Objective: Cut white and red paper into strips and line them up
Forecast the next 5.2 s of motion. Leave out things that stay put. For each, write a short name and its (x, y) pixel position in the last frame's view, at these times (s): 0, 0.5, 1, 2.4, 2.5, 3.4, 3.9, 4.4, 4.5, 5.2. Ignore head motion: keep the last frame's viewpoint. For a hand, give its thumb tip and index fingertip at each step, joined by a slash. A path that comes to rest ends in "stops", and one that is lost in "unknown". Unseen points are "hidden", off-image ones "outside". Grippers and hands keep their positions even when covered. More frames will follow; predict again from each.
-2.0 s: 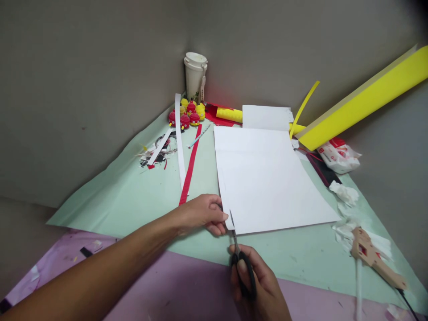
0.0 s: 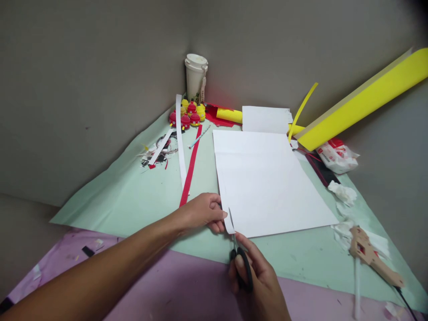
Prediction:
black-handled scissors: (238, 251) (238, 251) (238, 249) (238, 250) (238, 250) (238, 248) (238, 244) (237, 238) (237, 238) (239, 235)
left hand: (231, 216)/(230, 213) (231, 217)/(230, 212) (232, 219)/(231, 214) (226, 212)/(227, 210) (226, 212)/(227, 210) (227, 214)/(228, 213) (226, 203)/(225, 201) (225, 200)/(224, 199) stops
right hand: (237, 251)/(232, 234) (236, 254)/(232, 235) (237, 250)/(233, 233) (235, 253)/(231, 234) (236, 253)/(231, 235) (237, 250)/(233, 234) (236, 244)/(232, 230) (234, 238)/(232, 223) (234, 238)/(232, 223) (239, 234)/(232, 222)

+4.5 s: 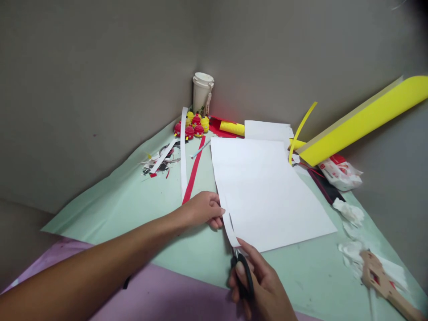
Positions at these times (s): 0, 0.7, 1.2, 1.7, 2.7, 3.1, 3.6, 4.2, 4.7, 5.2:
left hand: (226, 214)/(225, 213) (226, 212)/(225, 211) (226, 212)/(226, 210) (226, 212)/(226, 211) (227, 214)/(227, 213) (228, 214)/(227, 213) (228, 215)/(228, 213) (228, 215)/(227, 214) (228, 205)/(222, 206) (229, 206)/(223, 207)

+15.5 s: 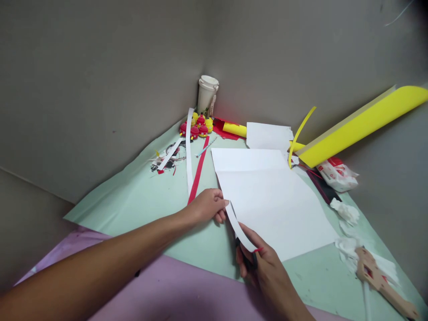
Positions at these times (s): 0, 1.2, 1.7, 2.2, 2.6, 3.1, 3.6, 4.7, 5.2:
right hand: (240, 240)/(234, 224) (240, 242)/(234, 225) (239, 243)/(234, 225) (239, 243)/(234, 224) (242, 250)/(233, 223) (237, 246)/(233, 225) (239, 239)/(234, 223) stops

